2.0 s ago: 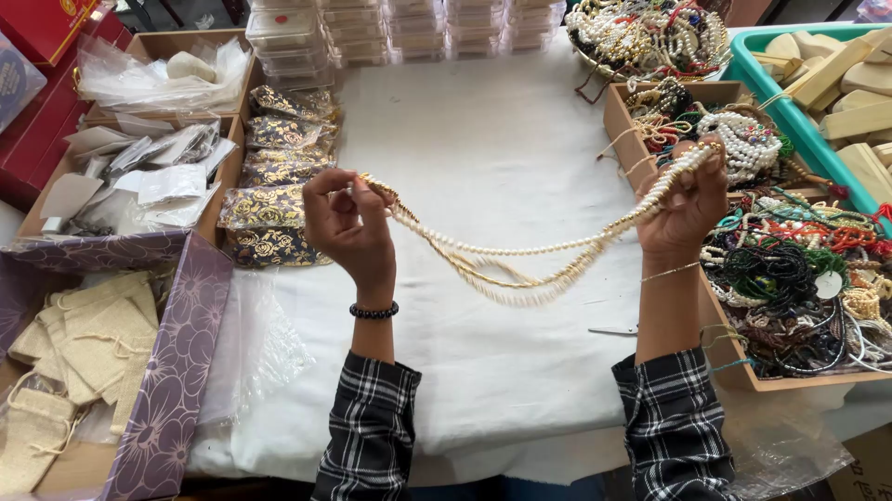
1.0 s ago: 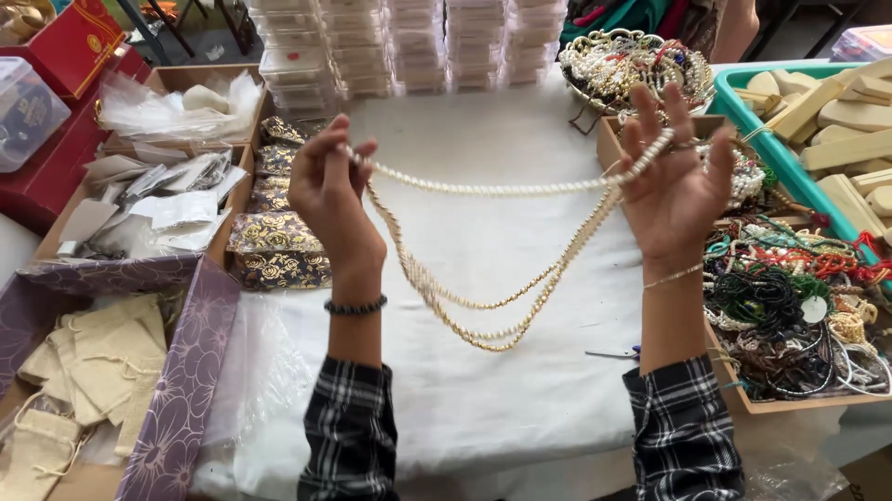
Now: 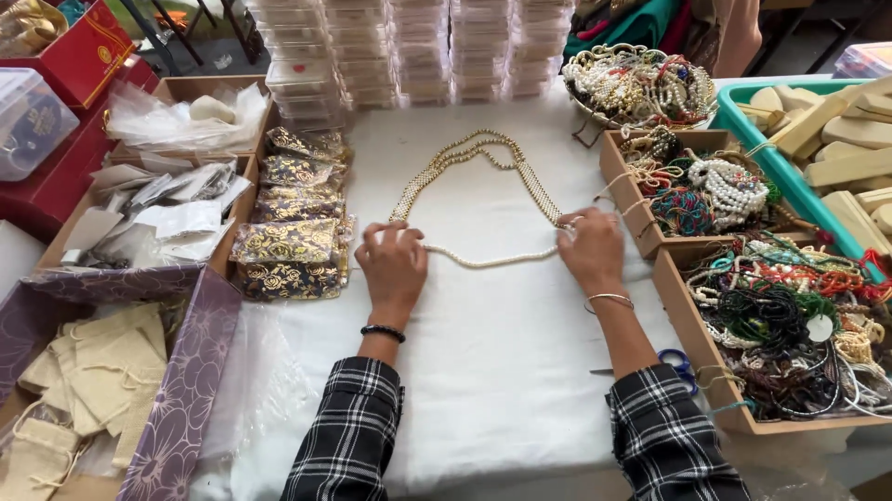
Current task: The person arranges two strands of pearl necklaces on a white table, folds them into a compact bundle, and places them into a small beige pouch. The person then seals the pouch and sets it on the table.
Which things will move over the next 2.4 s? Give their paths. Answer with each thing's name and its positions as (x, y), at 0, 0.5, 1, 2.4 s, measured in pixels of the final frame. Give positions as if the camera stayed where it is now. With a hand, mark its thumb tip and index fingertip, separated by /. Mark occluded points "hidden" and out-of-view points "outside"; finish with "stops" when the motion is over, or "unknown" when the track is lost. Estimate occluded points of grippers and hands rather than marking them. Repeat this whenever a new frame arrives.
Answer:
white pearl and gold bead multi-strand necklace: (478, 198) (483, 213) (488, 223) (489, 241)
left hand: (416, 248)/(418, 242) (451, 265)/(435, 286) (526, 326)/(508, 328) (518, 370)/(497, 390)
right hand: (568, 234)/(567, 225) (516, 267)/(536, 282) (524, 250)/(534, 253) (519, 234)/(511, 242)

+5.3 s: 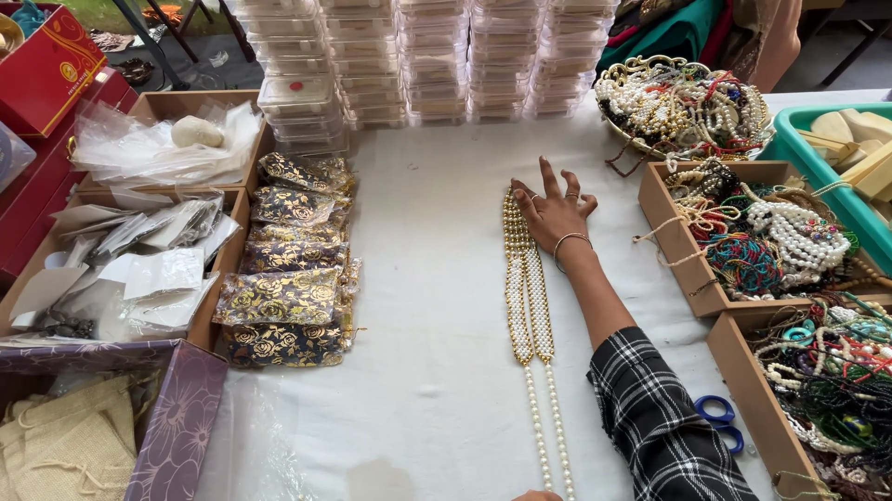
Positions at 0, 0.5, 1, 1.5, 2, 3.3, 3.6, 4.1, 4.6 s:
white pearl and gold bead multi-strand necklace: (527, 320) (528, 320) (541, 317) (541, 317) (532, 305) (542, 347) (525, 332) (526, 337) (521, 340)
right hand: (517, 196)/(514, 188) (508, 208)/(510, 188) (539, 187)/(535, 175) (535, 245)/(529, 220) (518, 311)/(514, 246) (540, 293)/(525, 279) (563, 279)/(547, 276) (589, 271)/(570, 271) (599, 278)/(573, 279)

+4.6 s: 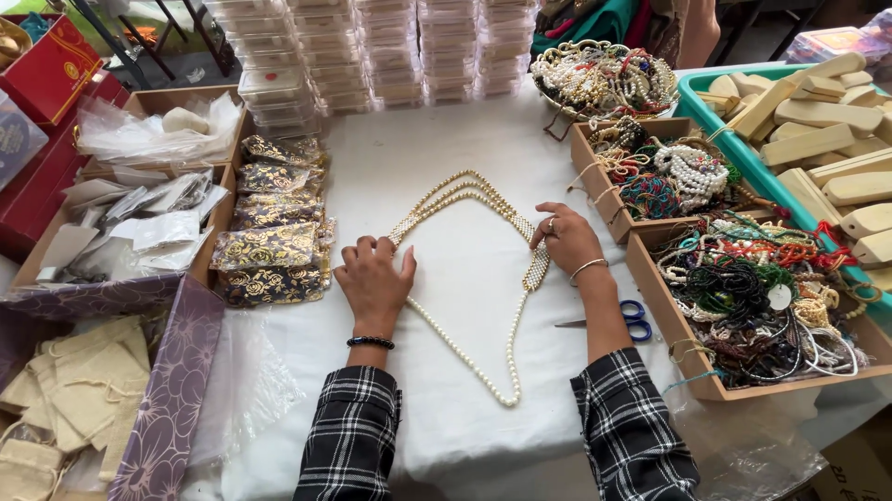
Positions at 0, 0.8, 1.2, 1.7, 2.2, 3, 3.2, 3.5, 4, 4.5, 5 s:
white pearl and gold bead multi-strand necklace: (467, 264) (470, 271) (478, 272) (484, 265) (493, 254) (470, 259) (475, 261) (471, 260) (479, 261) (472, 253) (475, 241)
left hand: (409, 254)/(391, 252) (411, 251)/(409, 245) (394, 247)/(391, 256) (404, 252)/(397, 264) (442, 266)/(442, 260) (445, 266)/(442, 272) (445, 265)/(440, 273) (448, 265)/(445, 267) (527, 328)/(519, 300) (458, 258)/(457, 246) (429, 261)/(467, 237)
right hand: (552, 240)/(530, 242) (507, 247)/(490, 245) (450, 370)/(452, 337) (440, 322)/(430, 311) (457, 284)/(442, 270) (479, 274)/(480, 245) (513, 262)/(510, 237) (517, 250)/(524, 235) (479, 249)/(491, 244) (528, 262)/(519, 248) (524, 244)/(488, 227)

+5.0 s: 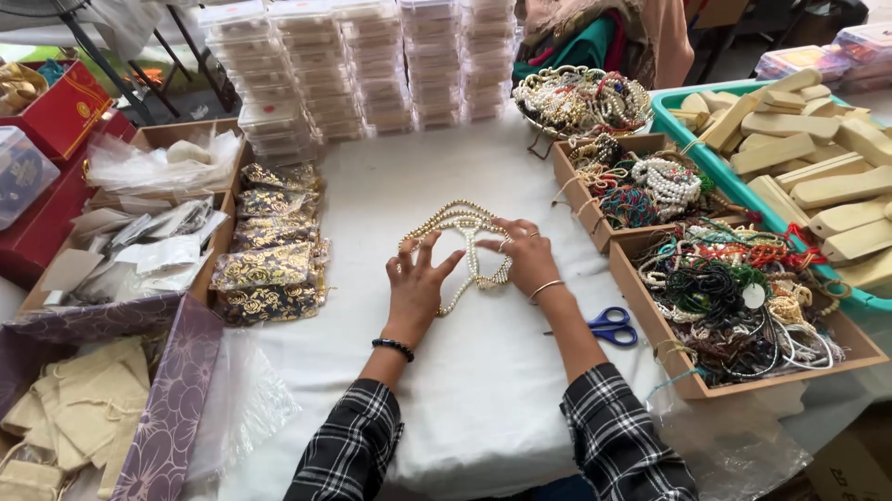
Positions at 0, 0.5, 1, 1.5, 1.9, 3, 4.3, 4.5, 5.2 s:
left hand: (426, 275)/(461, 250) (430, 255)/(451, 237) (442, 267)/(460, 254) (442, 285)/(452, 260) (459, 308)/(446, 257) (460, 307)/(449, 280) (454, 300)/(451, 286) (461, 287)/(458, 293) (460, 189)/(465, 181)
right hand: (516, 256)/(480, 241) (517, 260)/(480, 239) (509, 263)/(478, 256) (518, 262)/(487, 255) (496, 269)/(484, 250) (473, 294)/(468, 281) (471, 305)/(471, 293) (473, 293)/(469, 294) (482, 197)/(475, 198)

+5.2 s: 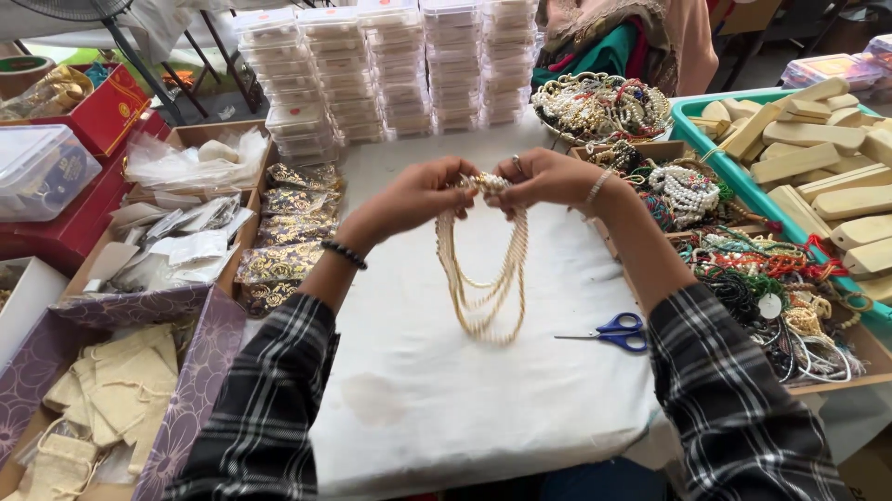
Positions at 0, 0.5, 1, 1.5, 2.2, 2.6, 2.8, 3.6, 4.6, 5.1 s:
white pearl and gold bead multi-strand necklace: (482, 250) (472, 209) (463, 269) (464, 273) (471, 277) (474, 272) (471, 273) (481, 275) (472, 261) (468, 251)
left hand: (473, 191)/(479, 183) (458, 197)/(465, 199) (465, 318)/(471, 303) (467, 300)/(457, 292) (441, 260)/(445, 261) (455, 241)/(449, 217) (460, 240)/(452, 198) (484, 243)/(488, 228) (417, 233)/(440, 223) (423, 233)/(464, 214)
right hand: (496, 200)/(488, 200) (480, 221)/(486, 205) (500, 312)/(498, 297) (470, 290)/(472, 273) (499, 245)/(493, 240) (493, 256)/(491, 237) (492, 260)/(491, 243) (482, 264)/(483, 253) (519, 246)/(518, 255) (471, 283)/(468, 278)

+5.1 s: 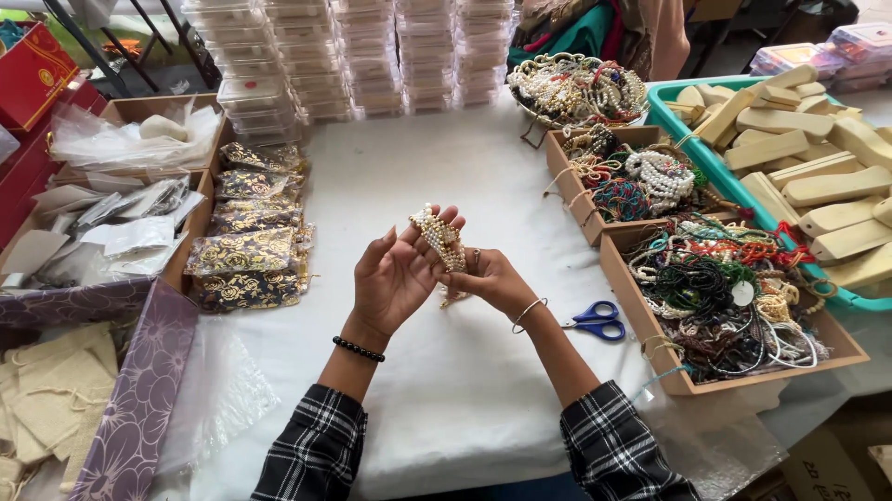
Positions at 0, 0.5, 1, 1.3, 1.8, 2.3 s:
white pearl and gold bead multi-strand necklace: (442, 245) (451, 260) (436, 247) (439, 256) (445, 265) (451, 281)
left hand: (392, 228)/(438, 205) (357, 219)/(399, 208) (318, 219)/(365, 196) (366, 215)/(386, 224) (429, 236)/(450, 252) (463, 270)/(468, 276)
right hand: (445, 278)/(443, 273) (514, 269)/(514, 276) (491, 267)/(489, 262) (501, 236)/(479, 228) (468, 255)/(462, 243) (475, 254)/(467, 226)

